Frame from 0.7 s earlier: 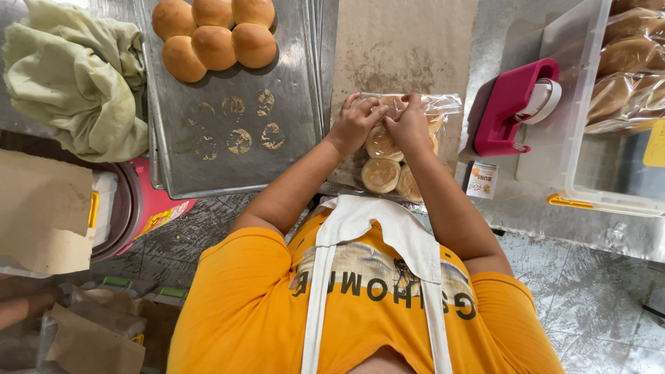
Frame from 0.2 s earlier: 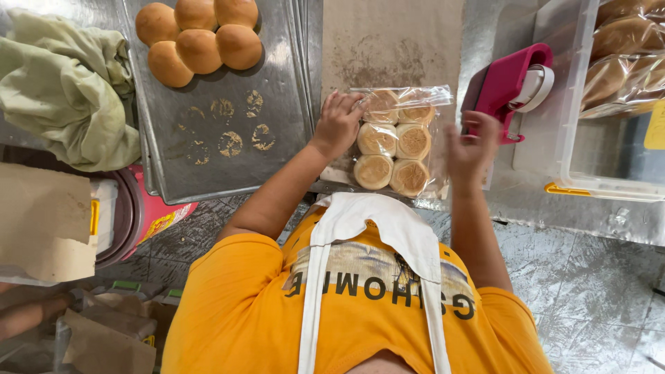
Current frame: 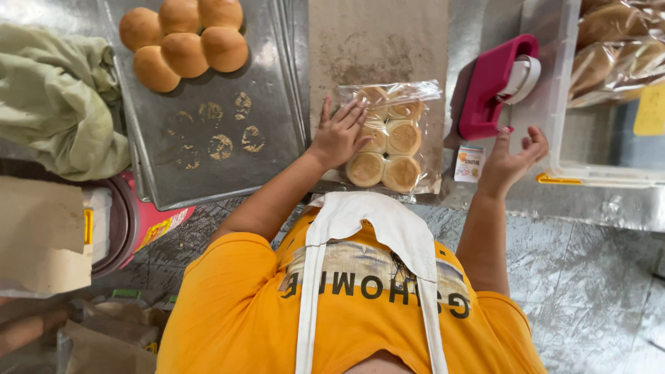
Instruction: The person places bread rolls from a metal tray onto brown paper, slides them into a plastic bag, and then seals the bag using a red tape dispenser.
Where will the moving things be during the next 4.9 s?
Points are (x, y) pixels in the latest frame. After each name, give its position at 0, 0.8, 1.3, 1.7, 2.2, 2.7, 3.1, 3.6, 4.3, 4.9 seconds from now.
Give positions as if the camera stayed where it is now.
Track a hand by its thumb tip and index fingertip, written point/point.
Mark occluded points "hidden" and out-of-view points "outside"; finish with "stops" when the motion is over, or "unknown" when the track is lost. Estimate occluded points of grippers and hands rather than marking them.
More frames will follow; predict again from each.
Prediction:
strip of clear tape: hidden (509, 109) (497, 116) (491, 128) (446, 120) (434, 92) (428, 100) (426, 103) hidden hidden
left hand: (369, 135)/(365, 111) (365, 128)/(362, 108) (360, 126)/(356, 110) (387, 128)/(383, 106) (411, 129)/(409, 98) (410, 128)/(412, 99) (411, 129)/(413, 100) (422, 127)/(423, 92) (383, 134)/(375, 103) (397, 128)/(397, 95)
right hand: (507, 126)/(532, 125) (514, 120)/(514, 120) (487, 134)/(489, 140) (484, 145)/(489, 147) (447, 126)/(450, 122) (428, 96)/(436, 87) (424, 101)/(437, 95) (421, 105)/(437, 102) (492, 121)/(501, 119) (512, 119)/(510, 121)

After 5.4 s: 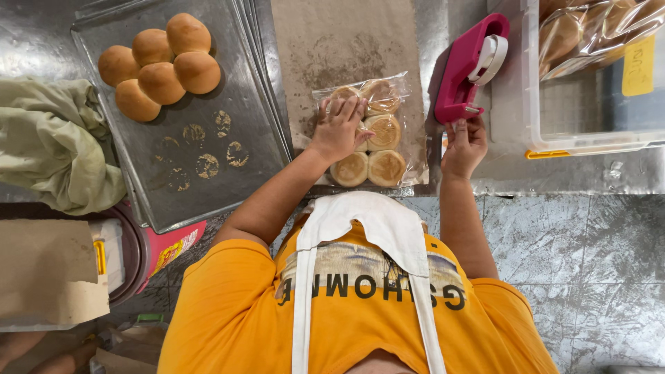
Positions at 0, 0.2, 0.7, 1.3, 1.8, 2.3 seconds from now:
strip of clear tape: (471, 110) (468, 115) (425, 115) (386, 95) (382, 100) hidden
left hand: (373, 133)/(363, 100) (373, 133)/(363, 101) (374, 131)/(364, 100) (374, 130)/(366, 104) (383, 138)/(371, 98) (351, 140)/(324, 103)
right hand: (464, 120)/(464, 119) (464, 120)/(464, 124) (426, 117)/(429, 113) (377, 98)/(393, 85) (371, 104)/(395, 91) (403, 125)/(427, 112)

